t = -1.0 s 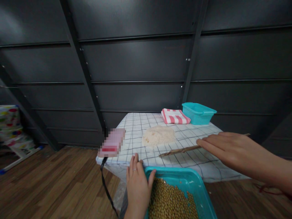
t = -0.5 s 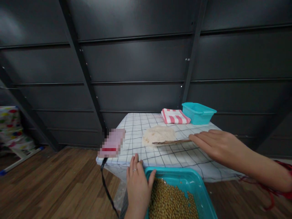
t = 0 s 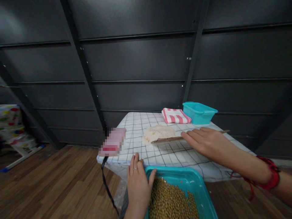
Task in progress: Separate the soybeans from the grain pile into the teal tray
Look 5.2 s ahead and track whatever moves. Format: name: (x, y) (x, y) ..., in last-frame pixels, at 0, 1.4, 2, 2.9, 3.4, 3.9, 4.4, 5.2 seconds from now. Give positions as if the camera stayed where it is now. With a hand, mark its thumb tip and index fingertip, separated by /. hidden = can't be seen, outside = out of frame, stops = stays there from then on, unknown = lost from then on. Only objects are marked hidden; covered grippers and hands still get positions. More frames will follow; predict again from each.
brown cardboard strip: (183, 138) (170, 123) (175, 124) (174, 123) (175, 123) (175, 123) (173, 124) (178, 126)
right hand: (193, 136)/(184, 137) (176, 122)/(166, 122) (182, 123)/(173, 123) (180, 121)/(171, 122) (182, 121)/(172, 121) (182, 121)/(172, 120) (180, 121)/(170, 120) (186, 124)/(174, 125)

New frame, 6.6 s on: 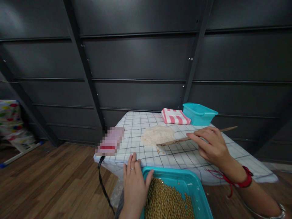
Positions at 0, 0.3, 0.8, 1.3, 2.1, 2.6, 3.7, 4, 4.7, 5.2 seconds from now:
brown cardboard strip: (190, 138) (192, 141) (192, 143) (190, 147) (193, 146) (195, 147) (189, 132) (187, 127) (179, 120) (175, 128)
right hand: (201, 139)/(185, 135) (204, 142)/(189, 138) (204, 144)/(189, 140) (205, 147)/(189, 143) (208, 146)/(192, 142) (209, 147)/(194, 144) unknown

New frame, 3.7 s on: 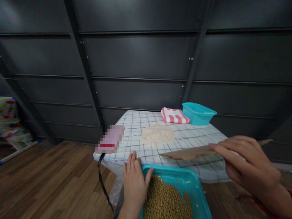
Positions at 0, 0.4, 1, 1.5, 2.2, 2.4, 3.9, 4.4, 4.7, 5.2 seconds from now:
brown cardboard strip: (190, 130) (188, 125) (180, 119) (177, 126) (176, 127) (161, 124) (180, 123) (191, 133) (190, 134) (203, 154)

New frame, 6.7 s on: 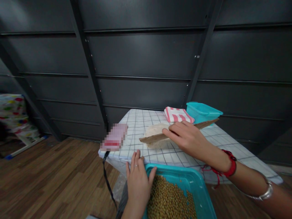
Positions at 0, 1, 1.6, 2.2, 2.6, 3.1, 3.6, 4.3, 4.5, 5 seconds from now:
brown cardboard strip: (173, 133) (175, 135) (178, 133) (183, 136) (186, 141) (185, 140) (186, 143) (188, 144) (190, 145) (188, 142)
right hand: (171, 133)/(165, 132) (171, 134)/(165, 132) (175, 135)/(168, 132) (178, 140)/(170, 136) (182, 144)/(173, 141) (179, 144)/(170, 141) (184, 146)/(175, 143) (188, 146)/(179, 145) (192, 147)/(182, 148) (194, 143)/(179, 141)

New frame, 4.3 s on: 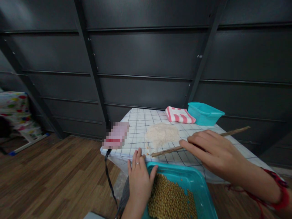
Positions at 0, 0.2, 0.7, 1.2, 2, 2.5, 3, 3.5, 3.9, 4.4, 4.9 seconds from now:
brown cardboard strip: (193, 144) (195, 145) (192, 142) (190, 146) (189, 145) (185, 141) (183, 139) (185, 142) (182, 141) (186, 145) (186, 144)
right hand: (192, 146)/(183, 145) (196, 147)/(186, 147) (198, 143)/(183, 141) (199, 144)/(183, 141) (198, 144)/(182, 141) (193, 140)/(180, 139) (187, 140)/(177, 139) (192, 142)/(181, 142) (187, 141)/(178, 141) (195, 146)/(183, 145) (196, 144)/(183, 143)

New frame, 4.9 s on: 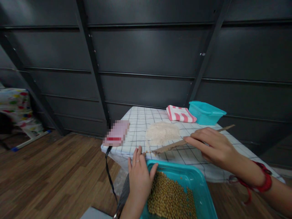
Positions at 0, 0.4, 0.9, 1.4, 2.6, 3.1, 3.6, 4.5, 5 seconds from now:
brown cardboard strip: (187, 141) (183, 141) (182, 141) (182, 141) (189, 139) (186, 137) (183, 133) (157, 113) (166, 110)
right hand: (198, 141)/(184, 141) (195, 141)/(183, 140) (192, 140)/(181, 140) (196, 139)/(181, 139) (204, 137)/(187, 135) (195, 137)/(180, 133) (188, 130)/(176, 125) (163, 106)/(156, 109) (171, 103)/(165, 108)

